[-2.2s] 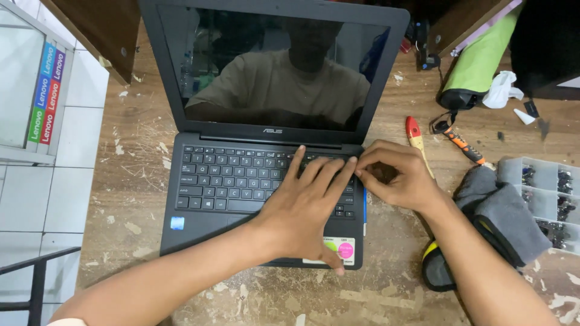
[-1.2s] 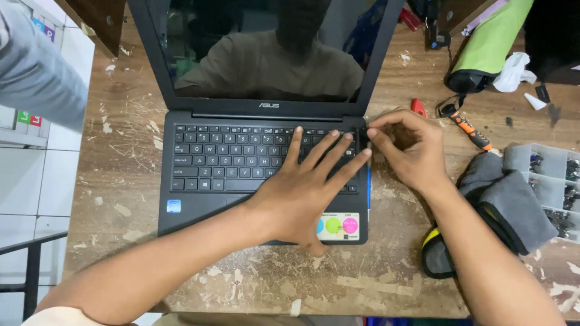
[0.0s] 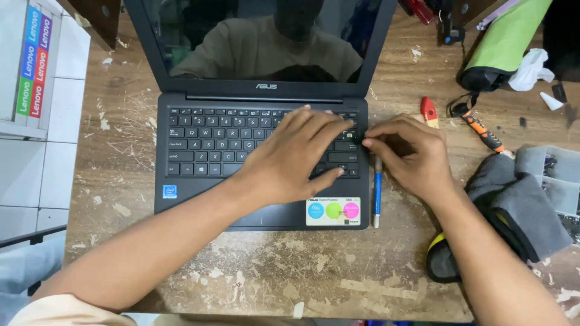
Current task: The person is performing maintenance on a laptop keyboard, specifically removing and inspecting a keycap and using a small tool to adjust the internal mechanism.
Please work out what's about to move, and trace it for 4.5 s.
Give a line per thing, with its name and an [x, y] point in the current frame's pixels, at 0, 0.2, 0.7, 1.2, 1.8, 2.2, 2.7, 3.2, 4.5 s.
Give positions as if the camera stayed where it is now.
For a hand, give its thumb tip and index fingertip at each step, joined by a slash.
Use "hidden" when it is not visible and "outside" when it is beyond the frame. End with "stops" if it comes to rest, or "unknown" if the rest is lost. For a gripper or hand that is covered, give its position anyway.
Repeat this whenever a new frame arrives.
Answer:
small black keycap: [361, 139] [356, 138] [350, 135] [346, 134] [346, 134] [345, 132] [354, 134] stops
left hand: [342, 174]/[348, 122] [343, 174]/[346, 132] [341, 173]/[344, 124] [341, 172]/[342, 129] [340, 171]/[341, 131] [338, 169]/[340, 131] [342, 162]/[348, 124] stops
right hand: [364, 140]/[368, 135] [362, 140]/[363, 134] [371, 145]/[357, 140] [365, 147]/[353, 138] [367, 151]/[350, 139] [365, 156]/[350, 139] [379, 141]/[363, 133] [375, 145]/[361, 135] [379, 145]/[357, 132]

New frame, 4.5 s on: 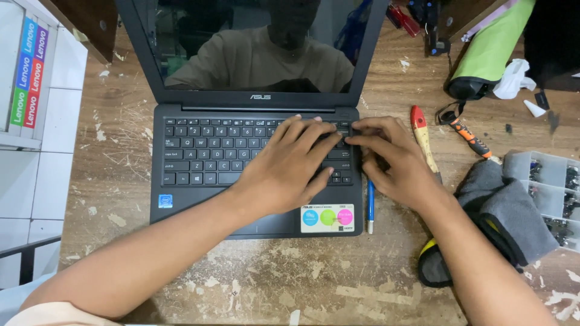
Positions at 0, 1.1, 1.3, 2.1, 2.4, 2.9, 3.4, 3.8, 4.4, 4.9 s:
left hand: [333, 171]/[338, 136] [332, 172]/[335, 141] [333, 172]/[336, 141] [330, 173]/[337, 143] [331, 172]/[336, 139] [329, 170]/[331, 150] [327, 169]/[338, 151] [326, 173]/[341, 149] [328, 175]/[339, 146] [330, 176]/[339, 155]
right hand: [370, 152]/[348, 139] [346, 165]/[343, 151] [345, 166]/[344, 149] [348, 160]/[344, 149] [347, 158]/[344, 136] [349, 158]/[343, 138] [347, 159]/[349, 150] [353, 149]/[353, 141] [354, 150]/[348, 136] [350, 154]/[349, 148]

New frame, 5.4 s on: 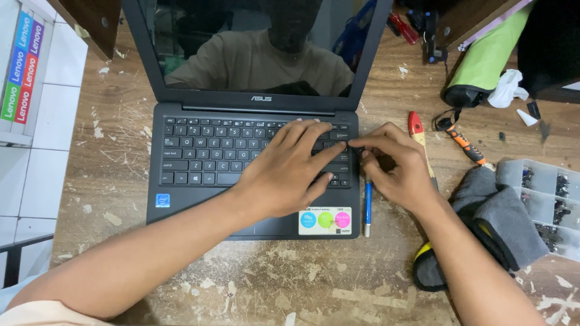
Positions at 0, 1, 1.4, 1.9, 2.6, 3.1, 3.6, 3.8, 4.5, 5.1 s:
right hand: [366, 152]/[351, 142] [358, 150]/[353, 141] [363, 154]/[349, 149] [360, 155]/[349, 149] [358, 157]/[348, 147] [360, 160]/[350, 153] [357, 152]/[353, 134] [354, 155]/[349, 138] stops

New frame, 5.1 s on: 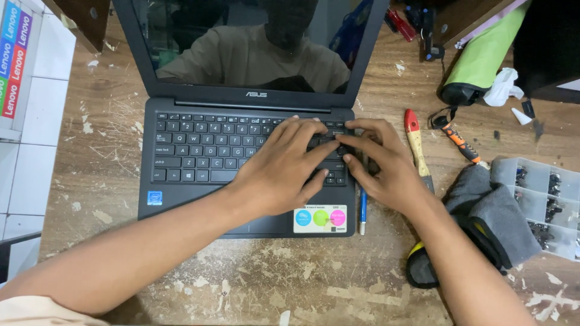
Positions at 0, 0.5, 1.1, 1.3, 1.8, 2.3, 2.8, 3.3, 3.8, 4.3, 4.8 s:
small black keycap: [342, 149] [361, 144] [364, 139] [363, 136] [354, 137] [348, 142] [347, 143] [342, 148] [336, 145] stops
right hand: [347, 156]/[339, 137] [368, 142]/[367, 144] [371, 135]/[375, 138] [365, 140]/[368, 135] [357, 143]/[361, 135] [355, 144]/[355, 138] [355, 144]/[356, 141] [348, 153]/[349, 150] [349, 156]/[344, 145] [353, 153]/[344, 144] [353, 154]/[346, 137]

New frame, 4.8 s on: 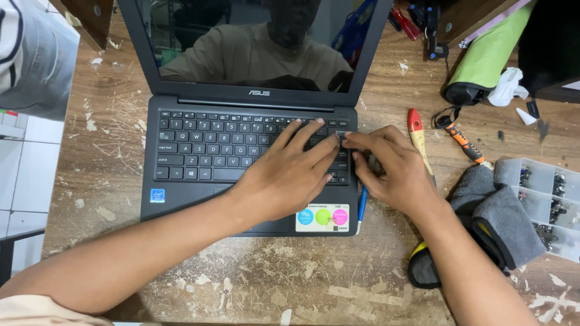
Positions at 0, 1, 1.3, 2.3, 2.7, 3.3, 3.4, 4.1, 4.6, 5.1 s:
blue-handled craft knife: [362, 199] [362, 199] [362, 199] [363, 199] [372, 183] [375, 161] [375, 161] [363, 143] [382, 167] [415, 138]
left hand: [330, 177]/[335, 146] [322, 167]/[337, 160] [324, 168]/[339, 152] [246, 160]/[252, 139] [177, 114]/[186, 111] [153, 106]/[154, 92] [148, 100]/[146, 81] [152, 83]/[102, 31] [222, 161]/[227, 151] [226, 167]/[226, 149]
right hand: [356, 153]/[349, 136] [348, 158]/[344, 137] [352, 150]/[343, 135] [381, 177]/[364, 175] [406, 166]/[393, 161] [394, 152]/[390, 142] [393, 152]/[387, 142] [384, 136]/[367, 130] [402, 161]/[385, 150] [394, 146]/[402, 134]

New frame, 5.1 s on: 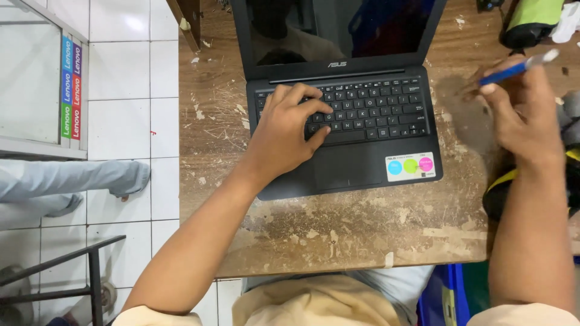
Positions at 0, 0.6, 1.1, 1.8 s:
blue-handled craft knife: [507, 72] [382, 109] [410, 106] [463, 83]
left hand: [327, 131]/[328, 114] [317, 143]/[325, 117] [320, 138]/[324, 118] [252, 69]/[251, 8]
right hand: [480, 87]/[487, 75] [358, 120]/[363, 110] [388, 109]/[395, 106] [451, 91]/[463, 68]

